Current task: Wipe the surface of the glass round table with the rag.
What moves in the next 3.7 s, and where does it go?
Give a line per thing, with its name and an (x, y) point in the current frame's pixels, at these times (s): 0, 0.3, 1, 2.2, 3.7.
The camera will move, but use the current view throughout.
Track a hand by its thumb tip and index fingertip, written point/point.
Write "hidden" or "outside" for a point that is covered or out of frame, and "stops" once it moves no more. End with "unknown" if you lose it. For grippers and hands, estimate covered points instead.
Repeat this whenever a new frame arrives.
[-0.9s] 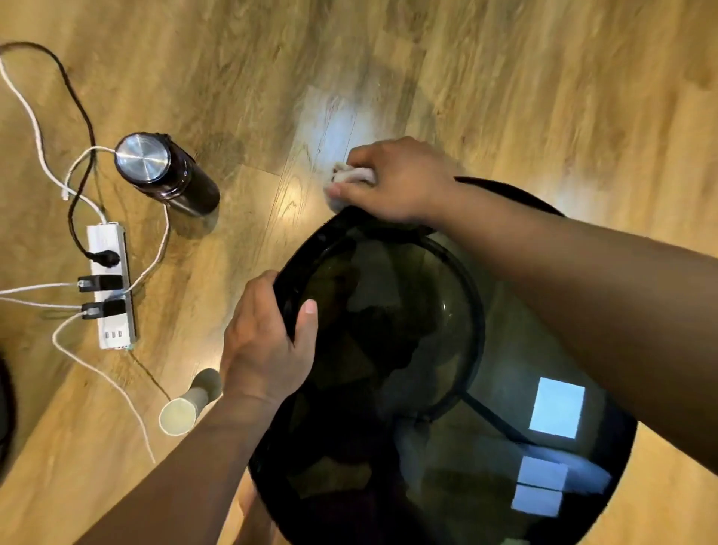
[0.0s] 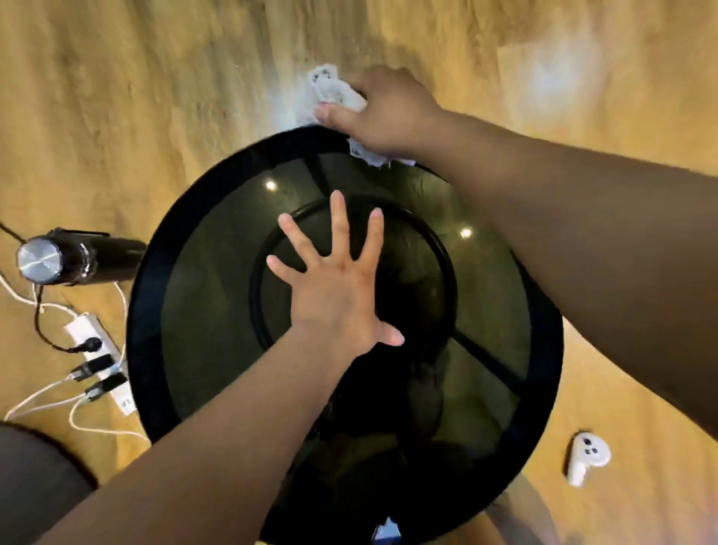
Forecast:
white cloth rag: (346, 103) (585, 314) (582, 400) (516, 448) (43, 322)
left hand: (405, 336)/(370, 206) (405, 328)/(370, 194) (395, 339)/(370, 212) (428, 457)/(518, 380) (86, 463)/(109, 448)
right hand: (337, 105)/(357, 107) (579, 285)/(572, 300) (576, 370)/(550, 383) (511, 468)/(500, 446) (26, 350)/(44, 298)

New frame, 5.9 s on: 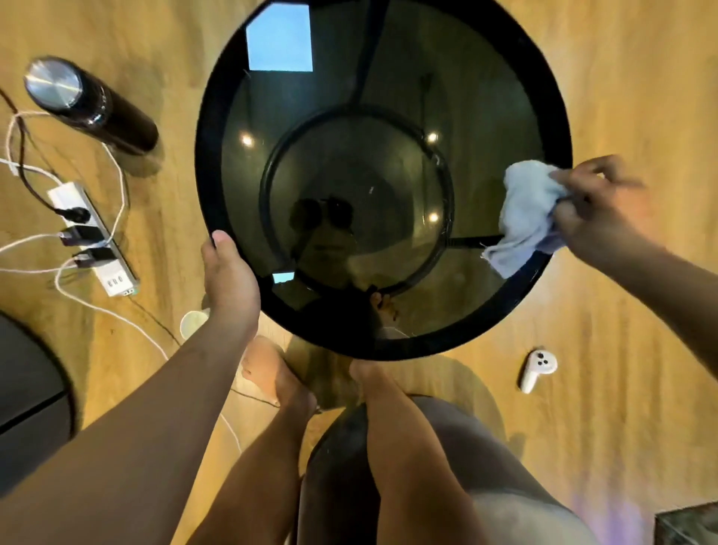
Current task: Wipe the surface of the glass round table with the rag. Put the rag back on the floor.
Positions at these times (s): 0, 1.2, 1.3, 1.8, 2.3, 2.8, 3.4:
white cloth rag: (527, 214) (389, 205) (504, 162) (250, 188) (544, 110) (314, 298) (618, 350)
left hand: (213, 238)/(205, 237) (198, 216)/(211, 223) (204, 218)/(220, 223) (204, 219)/(218, 209) (202, 221)/(211, 211) (279, 197)/(266, 172) (595, 338)/(608, 320)
right hand: (565, 200)/(552, 176) (403, 228)/(402, 192) (506, 169)/(527, 139) (263, 203)/(245, 165) (539, 139)/(563, 112) (319, 300)/(327, 271) (643, 363)/(619, 347)

